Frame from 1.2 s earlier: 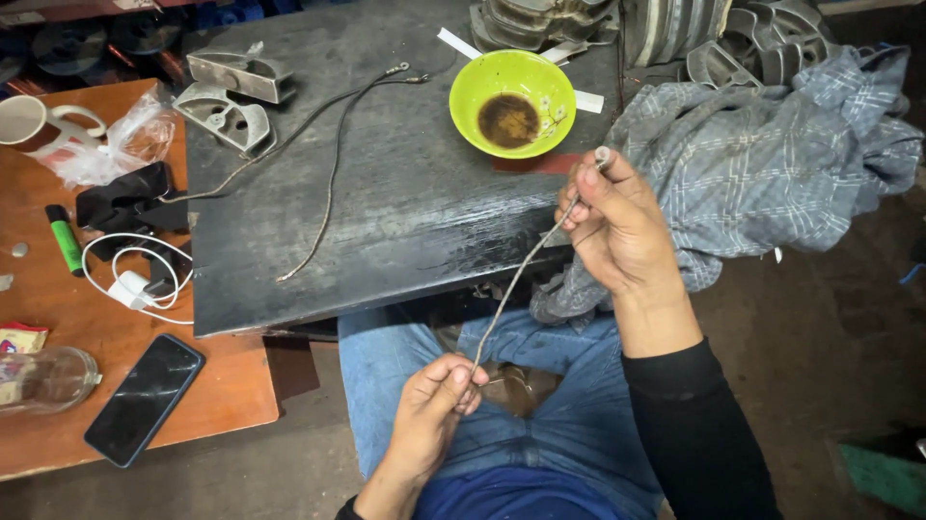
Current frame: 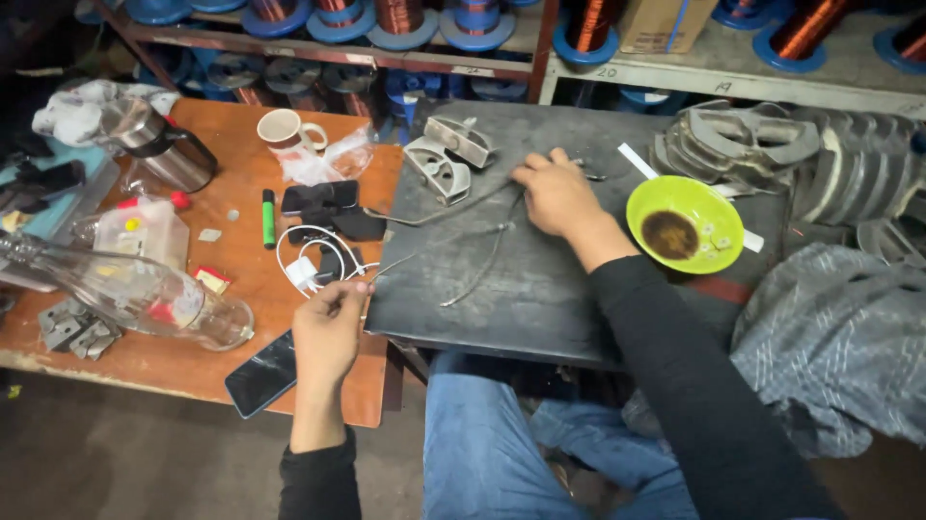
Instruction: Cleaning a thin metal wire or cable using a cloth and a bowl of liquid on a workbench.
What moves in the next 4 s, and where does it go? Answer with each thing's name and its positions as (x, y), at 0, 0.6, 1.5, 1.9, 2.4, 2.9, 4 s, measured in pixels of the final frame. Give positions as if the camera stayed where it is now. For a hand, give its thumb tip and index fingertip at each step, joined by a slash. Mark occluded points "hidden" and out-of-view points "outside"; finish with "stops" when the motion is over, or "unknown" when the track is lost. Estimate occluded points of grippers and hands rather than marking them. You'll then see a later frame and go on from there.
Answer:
thin metal wire with bright ring terminal: (431, 247) (420, 239) (456, 200) stops
long thin metal wire: (475, 201) (549, 165) (520, 257) (527, 260) (526, 243) stops
thin dark metal wire: (505, 221) (568, 139) (506, 233) (508, 248) (606, 277) (659, 299) (634, 325)
gray plaid cloth: (836, 339) (836, 339) (836, 339) (836, 339) (836, 339) (836, 339) (894, 359)
left hand: (362, 290)/(371, 292) (358, 296)/(370, 297) (419, 260)/(413, 260) (418, 262)/(411, 258) (533, 321)/(536, 281) (569, 320)/(565, 324) (541, 314)/(546, 302)
right hand: (530, 196)/(518, 184) (640, 63)/(629, 56) (540, 180)/(537, 184) (560, 183)/(556, 184) (641, 247)/(622, 247) (747, 355)/(746, 333) (683, 446)/(654, 413)

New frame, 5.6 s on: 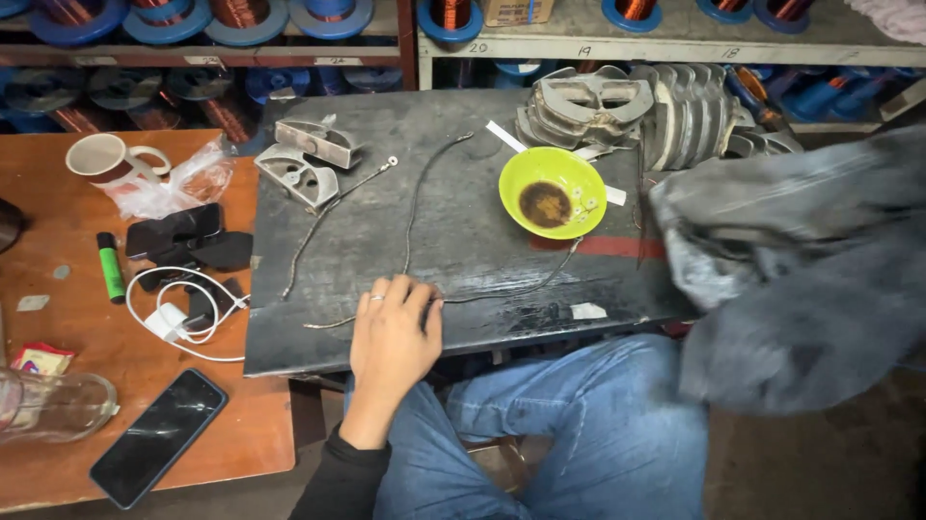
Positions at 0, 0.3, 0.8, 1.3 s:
gray plaid cloth: (803, 260) (763, 268) (761, 259) (754, 257)
right hand: (825, 151)/(830, 70) (570, 199)/(554, 180) (557, 200)/(554, 196) (547, 195)/(547, 193)

